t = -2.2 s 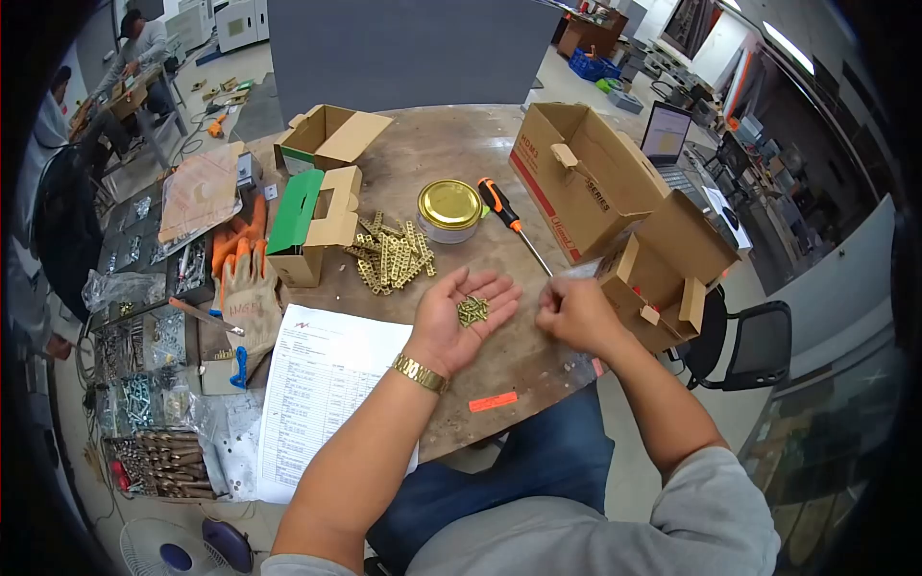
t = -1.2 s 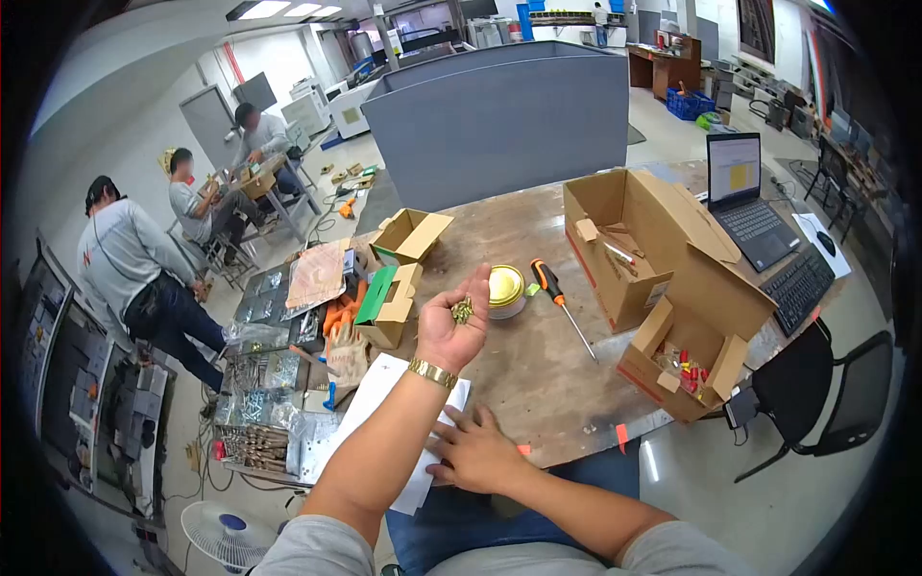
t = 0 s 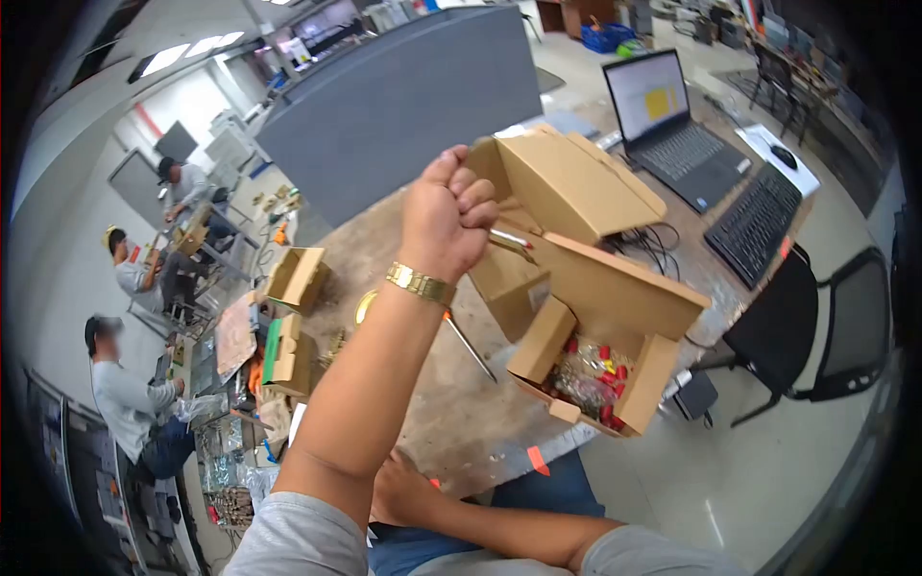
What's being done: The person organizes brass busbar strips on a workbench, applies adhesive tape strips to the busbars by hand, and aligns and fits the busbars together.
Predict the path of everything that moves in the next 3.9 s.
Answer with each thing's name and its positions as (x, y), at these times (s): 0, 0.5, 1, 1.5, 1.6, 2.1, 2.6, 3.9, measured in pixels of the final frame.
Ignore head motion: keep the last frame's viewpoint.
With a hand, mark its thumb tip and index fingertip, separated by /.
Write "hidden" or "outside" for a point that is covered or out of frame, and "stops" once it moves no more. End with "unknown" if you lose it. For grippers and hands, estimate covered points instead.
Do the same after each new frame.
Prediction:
printed paper sheets: (297, 428) (297, 428) (297, 428) (297, 428) (297, 428) (313, 477) (330, 478) (314, 472)
pile of brass busbar strips: (336, 348) (336, 348) (336, 348) (336, 348) (336, 348) (336, 348) (362, 380) (450, 396)
left hand: (449, 150)/(463, 151) (431, 140)/(453, 137) (614, 333)/(622, 325) (501, 413)/(519, 393) (404, 438)/(417, 417) (347, 502)/(331, 477) (310, 489)/(286, 472) outside/(339, 569)
right hand: (358, 495)/(360, 481) (357, 493)/(354, 475) (361, 498)/(347, 483) (364, 495)/(354, 467) (361, 489)/(355, 461) (318, 400)/(310, 358) (362, 410)/(352, 392) (386, 425)/(384, 392)

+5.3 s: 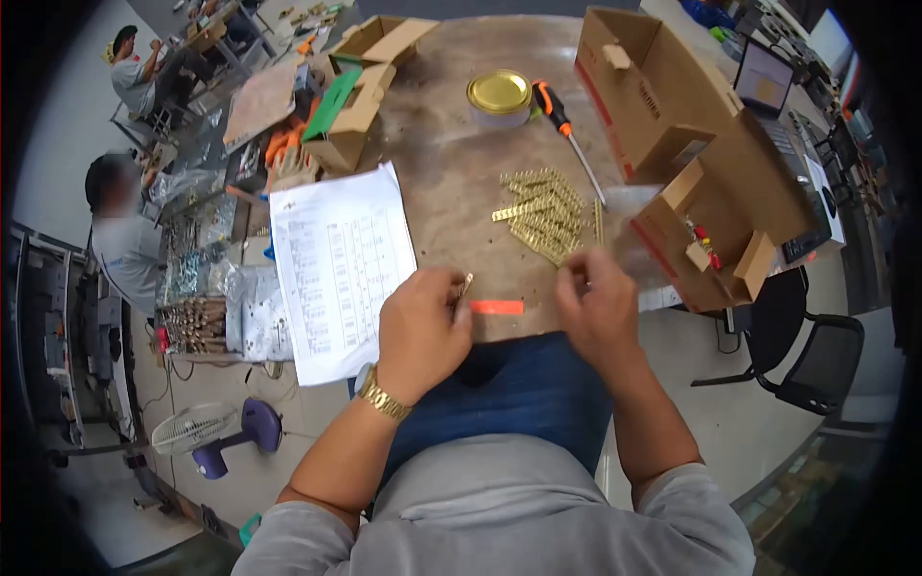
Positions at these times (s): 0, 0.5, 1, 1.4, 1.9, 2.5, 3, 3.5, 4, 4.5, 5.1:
short brass busbar strip: (465, 285) (468, 296) (476, 301) (473, 301) (481, 306) (464, 293) (463, 297) hidden hidden hidden hidden
short brass busbar strip: hidden (527, 292) (487, 306) (488, 307) (486, 307) (469, 293) (470, 296) (513, 297) (529, 299) hidden hidden
short brass busbar strip: hidden hidden hidden hidden hidden hidden (511, 296) (530, 281) (531, 296) (513, 286) (471, 293)
left hand: (461, 300)/(457, 284) (465, 321)/(465, 283) (474, 327)/(470, 288) (466, 326)/(468, 286) (477, 329)/(476, 286) (472, 320)/(461, 276) (470, 332)/(455, 271) (491, 299)/(494, 285) (501, 297)/(502, 296) (489, 283)/(475, 267) (467, 313)/(454, 293)
right hand: (563, 276)/(571, 272) (534, 311)/(538, 294) (501, 321)/(495, 289) (493, 325)/(493, 292) (499, 322)/(491, 291) (529, 253)/(530, 240) (520, 305)/(521, 288) (543, 290)/(548, 279) (546, 299)/(539, 286) (532, 293)/(535, 279) (501, 309)/(495, 279)

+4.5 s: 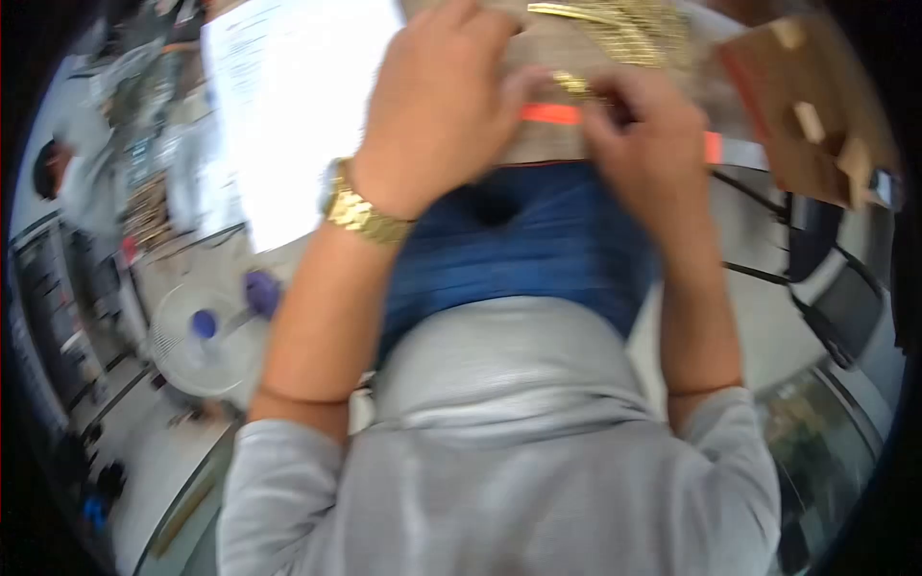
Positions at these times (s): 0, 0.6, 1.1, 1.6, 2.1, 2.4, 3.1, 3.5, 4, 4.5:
printed paper sheets: (300, 101) (300, 101) (300, 101) (300, 101) (300, 101) (300, 101) (336, 78) (339, 73) stops
short brass busbar strip: hidden hidden (496, 97) (508, 84) (512, 85) (501, 86) stops
short brass busbar strip: (571, 82) (503, 83) (507, 84) (516, 80) (521, 80) (513, 80) stops
short brass busbar strip: hidden hidden hidden hidden (662, 91) (612, 90) (584, 100) (584, 100) (584, 100) (544, 79)
short brass busbar strip: hidden hidden hidden hidden hidden hidden hidden hidden (619, 104) (560, 85)
left hand: (532, 73)/(508, 47) (493, 121)/(472, 91) (498, 121)/(481, 79) (517, 131)/(493, 48) (521, 120)/(514, 61) (541, 125)/(534, 30) (370, 113)/(356, 72) (392, 102)/(374, 55) (520, 135)/(501, 53) (506, 123)/(488, 60)
right hand: (595, 101)/(599, 80) (546, 118)/(537, 73) (557, 121)/(523, 52) (588, 101)/(583, 16) (664, 103)/(679, 86) (628, 108)/(637, 107) (605, 27)/(626, 20) (635, 20)/(649, 33) (614, 120)/(628, 93) (556, 104)/(564, 79)

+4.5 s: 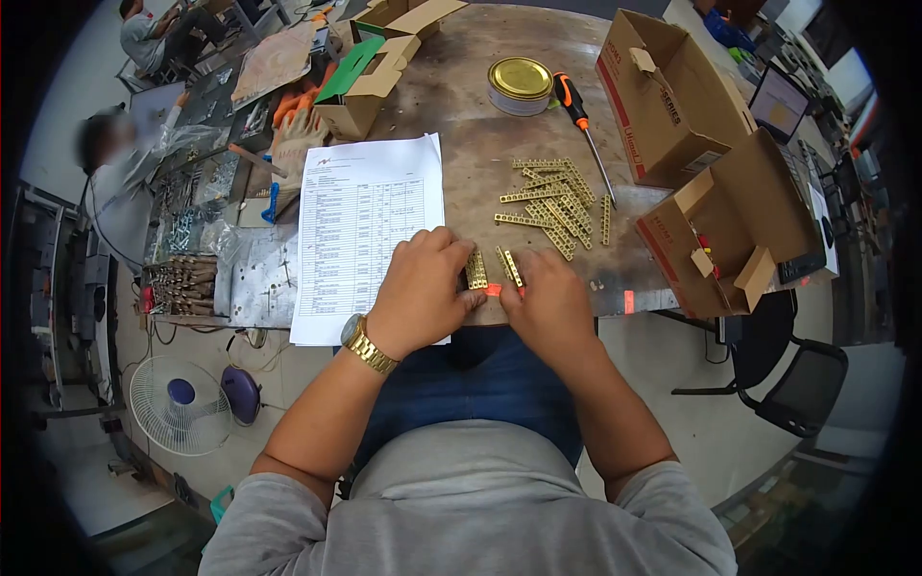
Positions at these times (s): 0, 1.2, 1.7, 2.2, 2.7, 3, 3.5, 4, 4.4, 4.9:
short brass busbar strip: (514, 269) (493, 266) stops
left hand: (476, 297)/(469, 253) (480, 296)/(481, 250) (489, 298)/(491, 243) (495, 298)/(492, 244) (429, 289)/(417, 234) (327, 243)/(310, 215) (316, 218)/(302, 194) (369, 270)/(353, 226) (434, 289)/(433, 261) (484, 300)/(490, 263)
right hand: (510, 284)/(517, 266) (502, 288)/(494, 250) (539, 279)/(548, 240) (561, 255)/(579, 238) (581, 233)/(592, 223) (597, 251)/(605, 244) (567, 227)/(577, 200) (580, 193)/(580, 183) (545, 181)/(549, 168) (577, 252)/(593, 216)

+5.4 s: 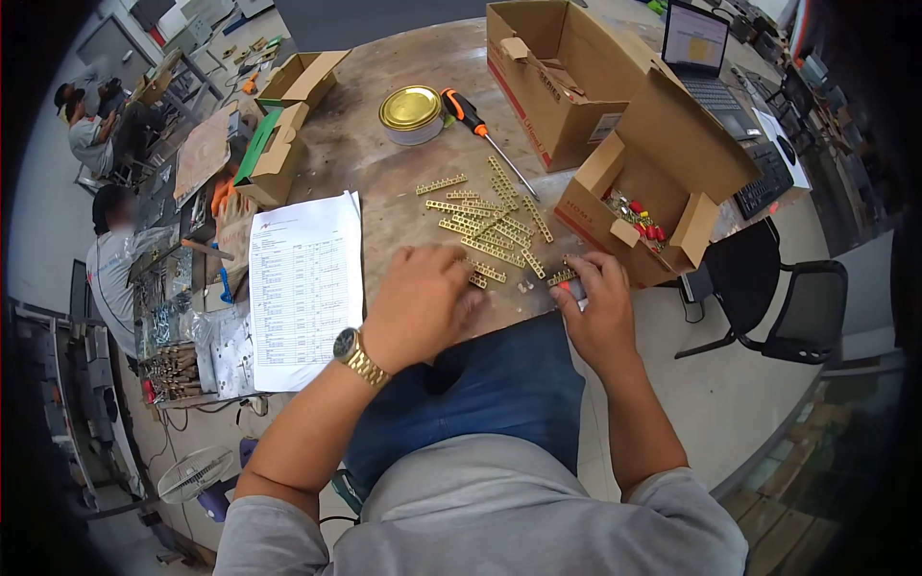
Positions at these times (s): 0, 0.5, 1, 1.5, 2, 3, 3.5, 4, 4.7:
short brass busbar strip: hidden hidden hidden hidden (422, 178) (431, 306) (457, 287) (433, 293) hidden
short brass busbar strip: hidden hidden hidden hidden hidden (438, 307) (464, 285) (438, 292) hidden
left hand: (471, 303)/(471, 269) (449, 239)/(447, 233) (440, 214)/(440, 209) (455, 195)/(464, 193) (422, 186)/(421, 185) (428, 320)/(427, 307) (372, 384)/(315, 273) (386, 345)/(361, 285) (419, 326)/(413, 279)
right hand: (560, 291)/(568, 264) (556, 281)/(557, 265) (520, 273)/(524, 252) (546, 241)/(550, 241) (487, 260)/(481, 260) (442, 335)/(441, 315) (462, 303)/(466, 283) (434, 311)/(439, 294) (436, 315)/(435, 295)

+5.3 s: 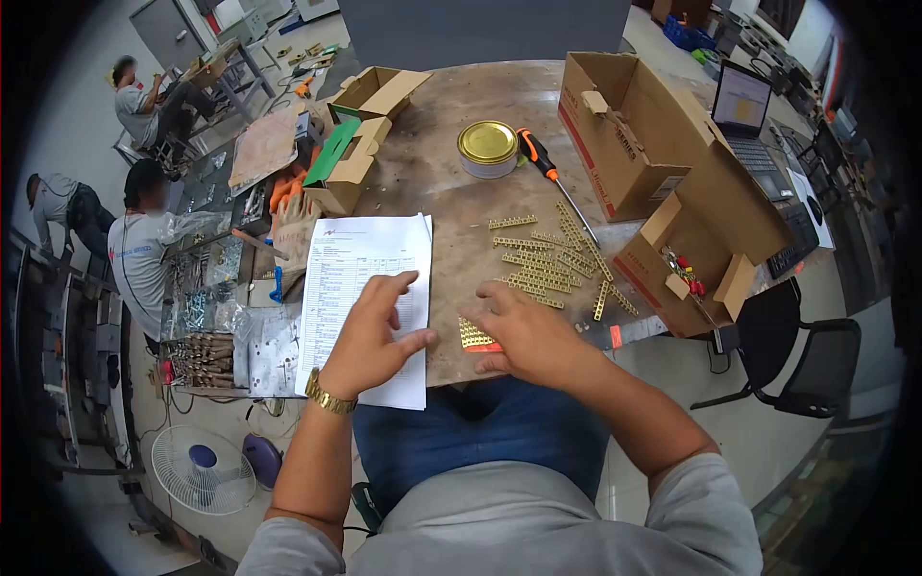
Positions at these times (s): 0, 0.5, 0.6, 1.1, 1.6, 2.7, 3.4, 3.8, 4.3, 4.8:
short brass busbar strip: (475, 333) hidden hidden hidden (445, 211) stops
long brass busbar strip: hidden hidden hidden (535, 306) (535, 306) (508, 341) (492, 348) stops
long brass busbar strip: hidden hidden hidden hidden hidden (540, 284) (518, 314) (498, 343) stops
left hand: (429, 342)/(418, 279) (373, 327)/(360, 305) (373, 325)/(361, 305) (370, 323)/(357, 309) (369, 325)/(357, 305) (486, 349)/(490, 339) (471, 349)/(478, 318) (472, 351)/(478, 330) stops
right hand: (481, 367)/(468, 310) (466, 355)/(458, 328) (457, 333)/(452, 307) (437, 240)/(430, 213) (543, 292)/(548, 264) (544, 334)/(542, 323) (539, 331)/(544, 321) (522, 358)/(517, 341) stops

